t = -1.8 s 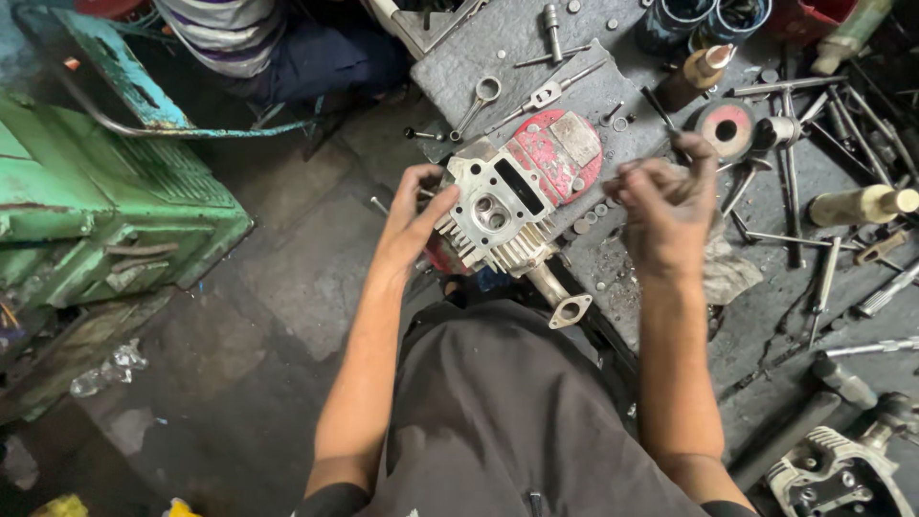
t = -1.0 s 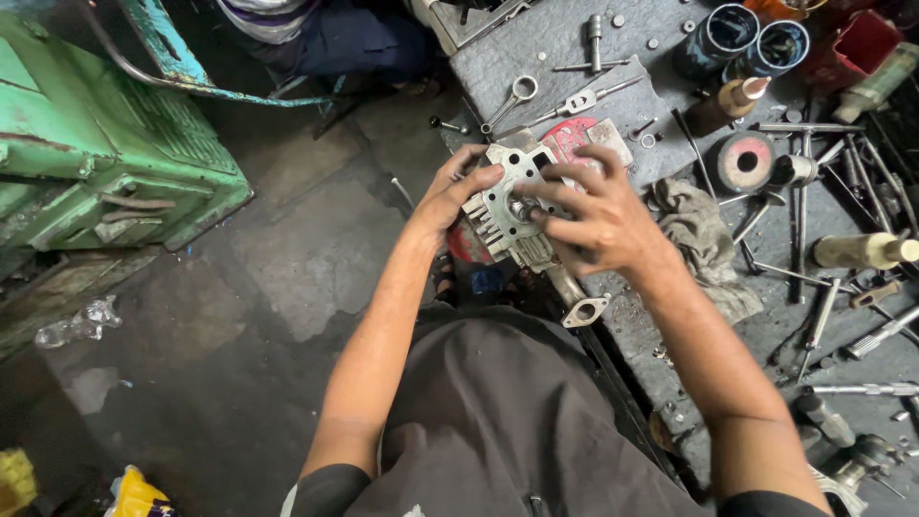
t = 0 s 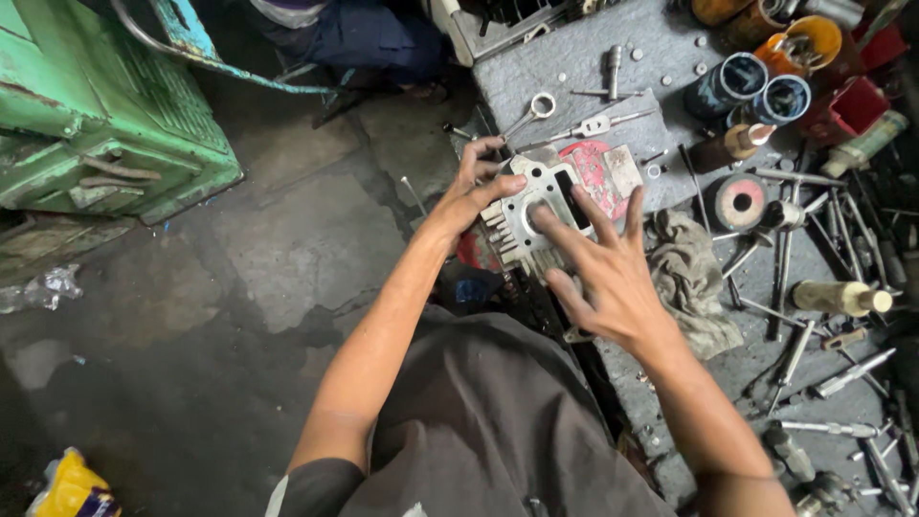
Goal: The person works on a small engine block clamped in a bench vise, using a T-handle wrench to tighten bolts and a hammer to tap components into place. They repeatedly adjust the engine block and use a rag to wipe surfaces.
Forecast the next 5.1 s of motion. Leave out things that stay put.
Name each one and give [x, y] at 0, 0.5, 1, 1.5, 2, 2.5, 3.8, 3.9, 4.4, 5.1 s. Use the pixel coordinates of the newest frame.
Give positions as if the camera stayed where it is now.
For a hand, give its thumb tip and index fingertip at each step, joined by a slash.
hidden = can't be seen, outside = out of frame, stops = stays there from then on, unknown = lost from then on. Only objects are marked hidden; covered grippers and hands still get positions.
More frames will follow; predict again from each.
left hand: [517, 184]/[504, 148] [519, 183]/[511, 149] [518, 183]/[511, 154] [518, 183]/[514, 158] [520, 184]/[514, 158] [518, 184]/[511, 167] [519, 184]/[503, 157] [518, 184]/[502, 156] [516, 186]/[508, 164] [513, 185]/[514, 168]
right hand: [555, 272]/[560, 205] [578, 256]/[582, 226] [575, 253]/[599, 202] [561, 251]/[590, 198] [572, 251]/[591, 200] [570, 263]/[579, 212] [560, 252]/[604, 198] [555, 256]/[610, 201] [553, 247]/[572, 208] [542, 235]/[529, 191]

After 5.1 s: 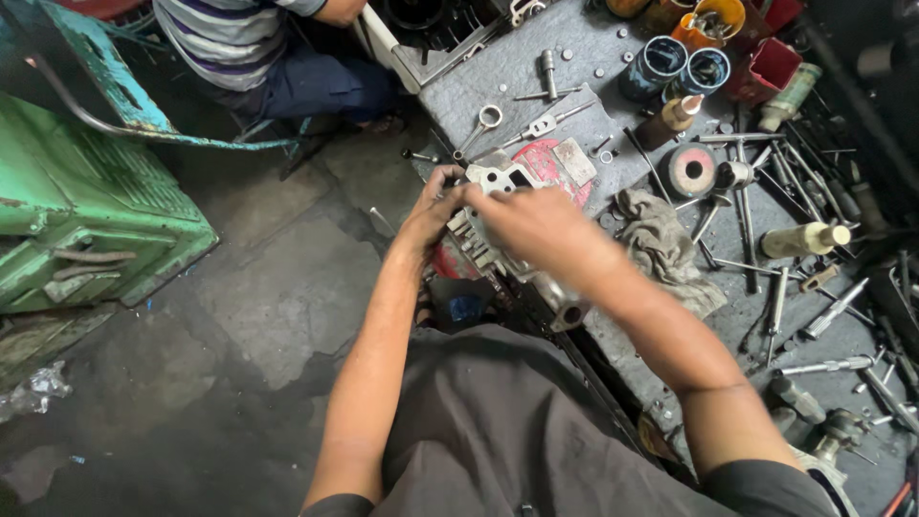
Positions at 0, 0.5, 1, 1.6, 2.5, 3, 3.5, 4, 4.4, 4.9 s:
grey cloth rag: [663, 248] [663, 248] [663, 248] [663, 248] [663, 248] [699, 256] outside [709, 319] [748, 362] [773, 354]
small dark metal pin: hidden hidden hidden hidden [638, 168] [684, 186] stops
left hand: [470, 188]/[470, 174] [473, 188]/[468, 172] [469, 185]/[466, 165] [466, 180]/[467, 165] [444, 198]/[440, 185] [444, 273]/[442, 264] [717, 409]/[722, 389] [692, 400]/[702, 385] [668, 386]/[674, 371] [692, 385]/[701, 371]
right hand: [501, 228]/[481, 189] [515, 231]/[511, 210] [488, 222]/[495, 197] [514, 235]/[502, 210] [628, 174]/[638, 162] [701, 278]/[741, 256] [918, 387]/outside [693, 277]/[707, 272] [764, 308]/[789, 309] [771, 316]/[786, 314]

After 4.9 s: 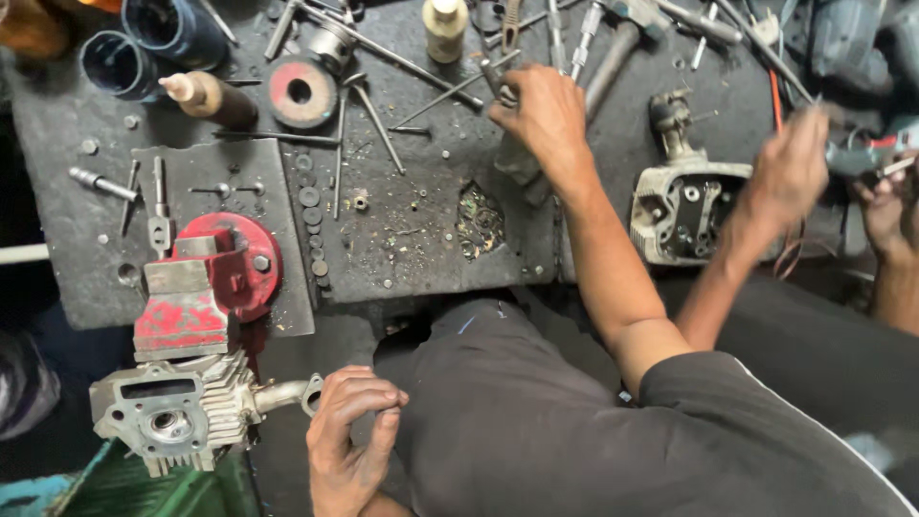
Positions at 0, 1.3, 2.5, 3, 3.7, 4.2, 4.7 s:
grey cloth rag: [520, 158] outside [315, 514] [394, 320] [375, 335] stops
steel T-handle wrench: [503, 90] outside [327, 506] outside outside outside outside
left hand: [401, 406]/[387, 397] outside outside outside outside outside outside
right hand: [494, 111]/[504, 88] outside [337, 480]/[322, 471] [391, 317]/[354, 259] outside outside outside

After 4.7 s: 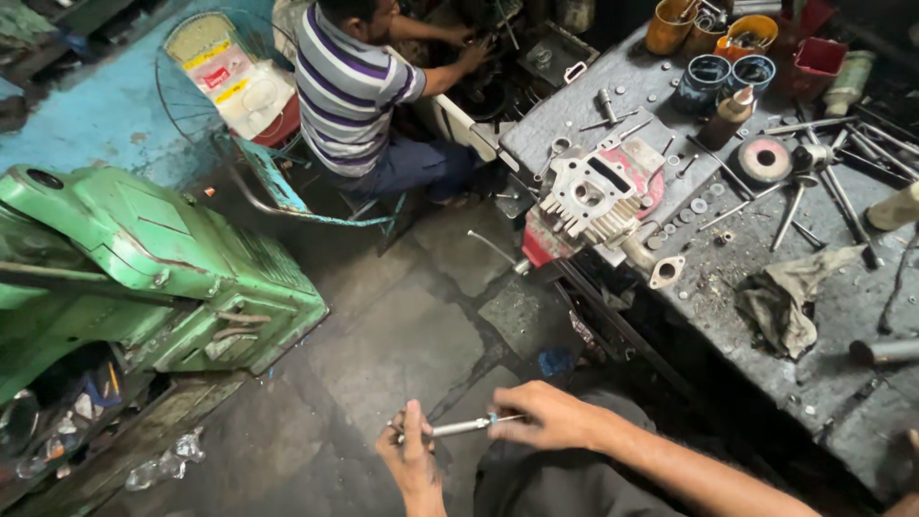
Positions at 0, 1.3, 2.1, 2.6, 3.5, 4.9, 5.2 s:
steel T-handle wrench: [451, 428] [601, 338] [412, 244] [522, 254] [498, 260] [500, 274] [501, 274]
small bluish cutter head: [492, 421] [665, 348] [735, 192] [623, 216] [573, 240] [560, 261] [560, 261]
left hand: [411, 404]/[422, 427] [573, 297]/[568, 330] [417, 269]/[430, 267] [534, 260]/[526, 242] [511, 267]/[504, 252] [512, 280]/[510, 269] [511, 287]/[508, 274]
right hand: [491, 428]/[502, 416] [652, 356]/[655, 325] [754, 193]/[741, 184] [624, 220]/[626, 212] [589, 253]/[574, 228] [595, 226]/[574, 274] [588, 246]/[587, 294]

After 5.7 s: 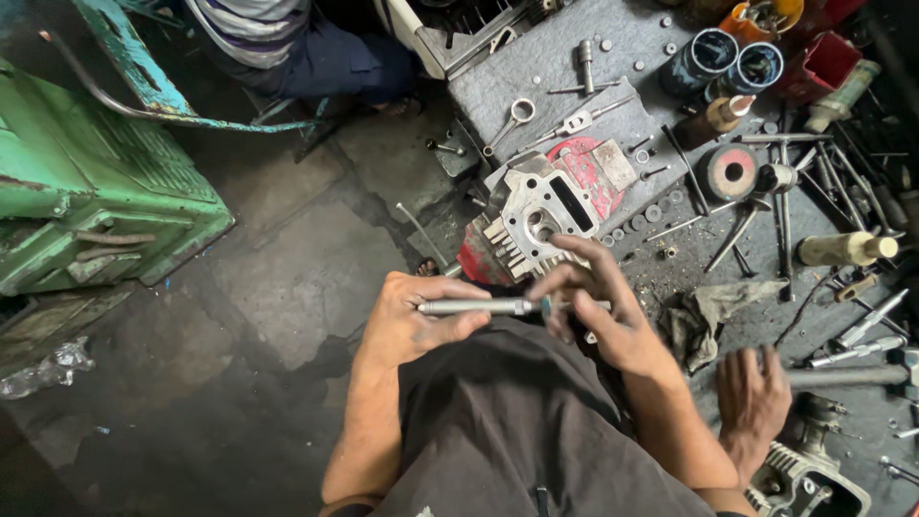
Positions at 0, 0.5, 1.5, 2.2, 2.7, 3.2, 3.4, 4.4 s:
steel T-handle wrench: [467, 306] [468, 301] [464, 302] [463, 304] [520, 295] [664, 292] [621, 298] [604, 254]
small bluish cutter head: [546, 306] [541, 299] [533, 300] [525, 303] [591, 280] [686, 246] [597, 253] [568, 210]
left hand: [483, 321]/[482, 296] [483, 317]/[483, 293] [476, 319]/[476, 294] [472, 314]/[473, 292] [530, 307]/[526, 255] [449, 290]/[477, 202] [484, 241]/[514, 185] [526, 192]/[524, 170]
right hand: [580, 286]/[552, 239] [574, 268]/[545, 243] [570, 268]/[534, 251] [559, 273]/[528, 259] [516, 362]/[510, 269] [699, 292]/[654, 270] [608, 292]/[617, 251] [620, 286]/[578, 241]

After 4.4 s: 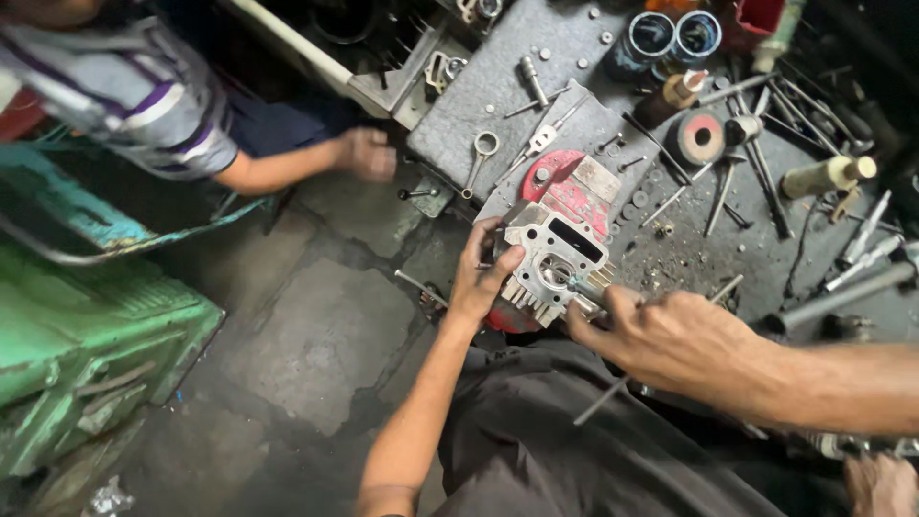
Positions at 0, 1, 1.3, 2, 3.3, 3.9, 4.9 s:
steel T-handle wrench: [617, 306] [600, 276] [606, 272] [623, 288] [625, 288] [631, 307] [631, 307]
small bluish cutter head: [574, 283] [545, 236] [560, 247] [576, 276] [573, 261] [575, 280] [575, 280]
right hand: [640, 328]/[587, 295] [614, 257]/[578, 252] [648, 207]/[598, 216] [639, 309]/[604, 262] [627, 320]/[596, 274] [668, 330]/[667, 269] [666, 335]/[667, 256]

